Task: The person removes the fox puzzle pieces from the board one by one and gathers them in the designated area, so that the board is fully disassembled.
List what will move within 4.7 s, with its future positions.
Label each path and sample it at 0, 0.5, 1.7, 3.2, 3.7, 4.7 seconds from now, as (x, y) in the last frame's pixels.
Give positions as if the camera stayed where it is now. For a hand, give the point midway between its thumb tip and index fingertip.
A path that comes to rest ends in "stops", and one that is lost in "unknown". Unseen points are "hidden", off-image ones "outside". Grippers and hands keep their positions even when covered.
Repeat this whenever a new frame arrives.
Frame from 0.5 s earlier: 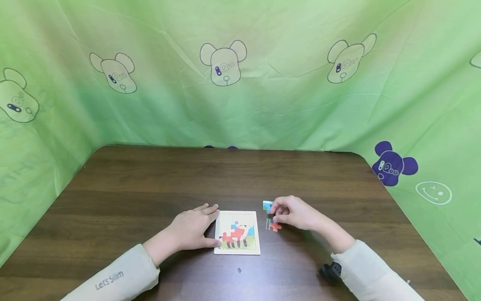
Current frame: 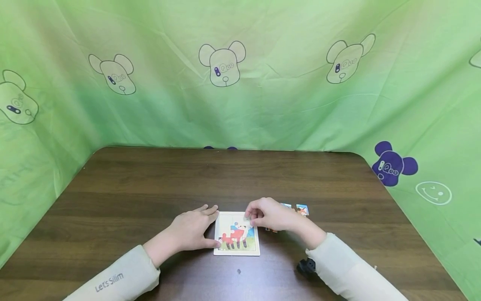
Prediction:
red and blue fox body puzzle piece: (237, 232) (237, 232) (236, 230) (254, 227) (266, 225) (289, 225)
right hand: (262, 222) (252, 227) (249, 224) (268, 219) (278, 217) (302, 216)

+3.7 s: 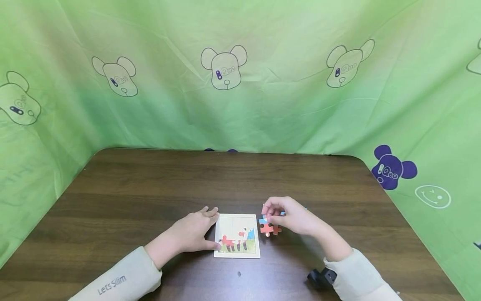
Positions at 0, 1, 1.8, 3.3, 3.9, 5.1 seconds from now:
red and blue fox body puzzle piece: (267, 227) (290, 227) (293, 229) hidden hidden hidden
right hand: (279, 219) (302, 218) (304, 221) (260, 229) (260, 234) (265, 229)

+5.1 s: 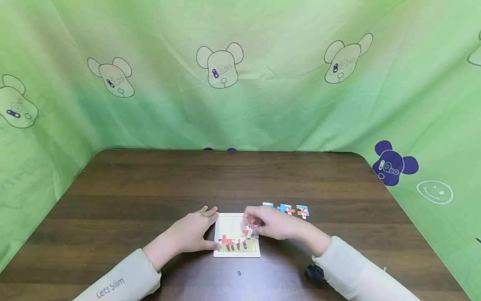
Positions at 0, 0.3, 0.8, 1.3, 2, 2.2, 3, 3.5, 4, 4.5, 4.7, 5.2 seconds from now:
white and blue fox chest puzzle piece: (250, 232) (254, 232) (266, 231) (282, 228) (306, 226) (310, 228) stops
right hand: (264, 228) (269, 228) (280, 228) (295, 226) (317, 223) (320, 224) (326, 224) (308, 217) (273, 219) (248, 232) (243, 236) (242, 240)

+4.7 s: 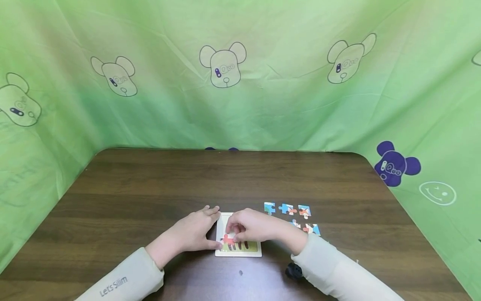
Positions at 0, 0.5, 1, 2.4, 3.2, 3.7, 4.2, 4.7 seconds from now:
corner puzzle piece with fox tail and grass: (227, 242) (227, 242) (228, 242) (234, 242) (251, 243) (263, 243) (276, 246) (277, 246)
right hand: (245, 236) (243, 240) (243, 241) (248, 236) (266, 235) (279, 237) (289, 240) (290, 237)

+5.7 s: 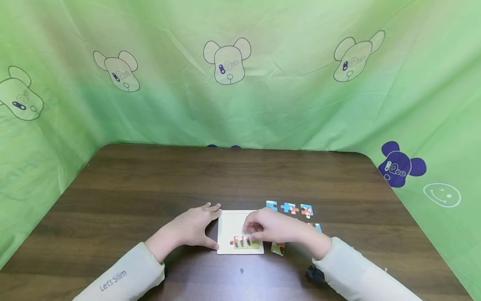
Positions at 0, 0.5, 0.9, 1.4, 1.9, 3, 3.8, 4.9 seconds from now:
puzzle piece with dark fox legs: (240, 242) (240, 242) (239, 242) (240, 242) (240, 243) (263, 239) (287, 244) (298, 250)
right hand: (261, 236) (260, 242) (259, 242) (258, 240) (257, 239) (282, 236) (304, 239) (315, 243)

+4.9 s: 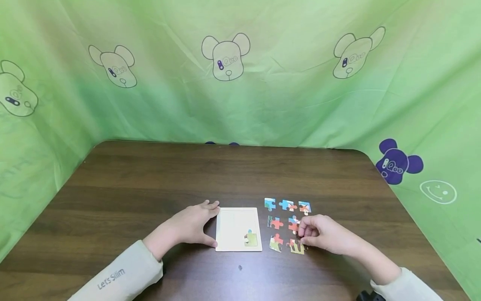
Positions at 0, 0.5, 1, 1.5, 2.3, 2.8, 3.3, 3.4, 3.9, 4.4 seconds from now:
grass corner puzzle piece with blue tab: (251, 239) (251, 239) (251, 239) (251, 239) (250, 239) (257, 238) (271, 238) (274, 237) (296, 237) (315, 246)
right hand: (312, 240) (297, 232) (269, 233) (261, 239) (262, 237) (269, 237) (282, 235) (285, 234) (306, 234) (326, 243)

